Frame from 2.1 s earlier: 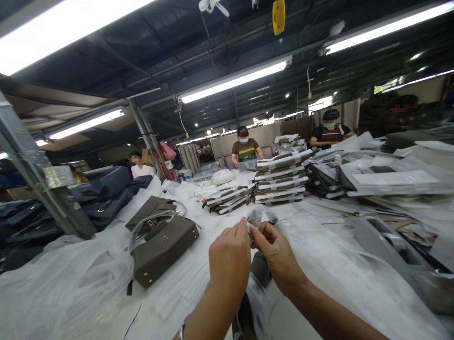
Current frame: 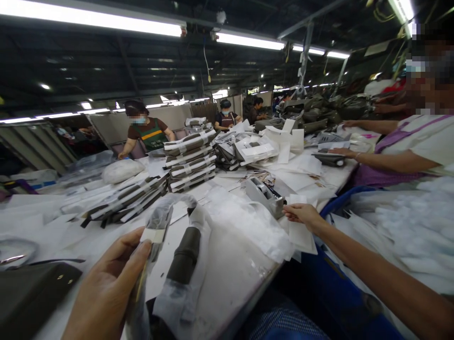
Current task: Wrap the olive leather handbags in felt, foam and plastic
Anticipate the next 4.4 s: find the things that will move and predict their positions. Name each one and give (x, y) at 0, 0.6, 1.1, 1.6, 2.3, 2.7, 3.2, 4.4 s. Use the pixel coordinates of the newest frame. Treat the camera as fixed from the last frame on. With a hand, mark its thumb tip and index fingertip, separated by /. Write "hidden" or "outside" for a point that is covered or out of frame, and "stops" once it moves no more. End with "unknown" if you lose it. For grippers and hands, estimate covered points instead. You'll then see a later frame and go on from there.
olive handbag wrapped in foam and plastic: (177, 264) (180, 274) (174, 283) (176, 283) (175, 281) (173, 282) (176, 278) (170, 238)
small piece of clear tape: (285, 205) (225, 234) (153, 242) (161, 245) (162, 240) hidden hidden hidden
left hand: (155, 236)/(148, 228) (156, 243)/(158, 231) (155, 254)/(152, 238) (159, 256)/(157, 240) (157, 250)/(158, 238) (151, 249)/(153, 236) (110, 295)/(110, 257) (90, 248)/(105, 245)
right hand: (281, 207)/(285, 211) (218, 234)/(218, 234) (159, 247)/(175, 260) (160, 258)/(165, 251) (173, 245)/(167, 251) (147, 235)/(144, 237) (152, 220)/(161, 236) (186, 223)/(181, 230)

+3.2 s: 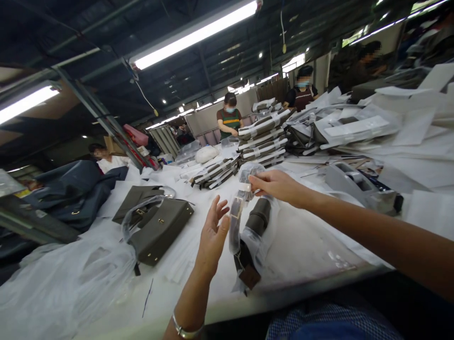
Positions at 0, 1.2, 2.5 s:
olive handbag wrapped in foam and plastic: (254, 230) (246, 206) (212, 159)
left hand: (227, 214)/(220, 199) (206, 194)/(209, 196) (140, 236)/(139, 243)
right hand: (246, 179)/(249, 193) (260, 195)/(253, 201) unknown

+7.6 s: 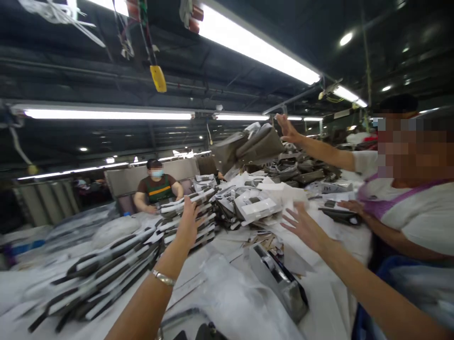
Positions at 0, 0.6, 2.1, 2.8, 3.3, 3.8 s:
olive leather handbag with plastic-covered handle: (264, 144) outside outside outside hidden hidden
left hand: (183, 197)/(186, 196) outside outside (233, 298)/(235, 295) unknown
right hand: (297, 203)/(292, 202) outside/(145, 318) (225, 333)/(217, 326) unknown

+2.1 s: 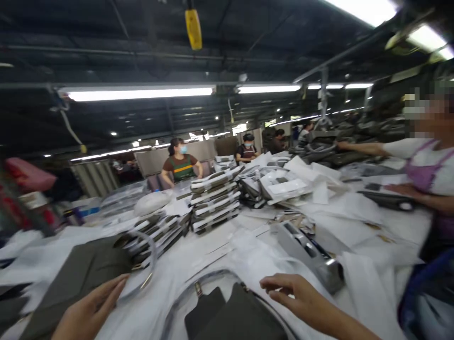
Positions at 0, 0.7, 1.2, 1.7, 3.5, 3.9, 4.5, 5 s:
olive leather handbag with gold clasp: (234, 319) (234, 319) (234, 319) (234, 319) (234, 319) (234, 319) (234, 319) outside
olive leather handbag with plastic-covered handle: (82, 279) outside outside stops
olive leather handbag with plastic-covered handle: hidden hidden hidden (400, 113) (31, 232) outside outside outside
olive leather handbag with plastic-covered handle: hidden hidden hidden (364, 119) (153, 249) (40, 282) (59, 283) (59, 283)
left hand: (123, 286)/(127, 279) (266, 265)/(266, 263) unknown

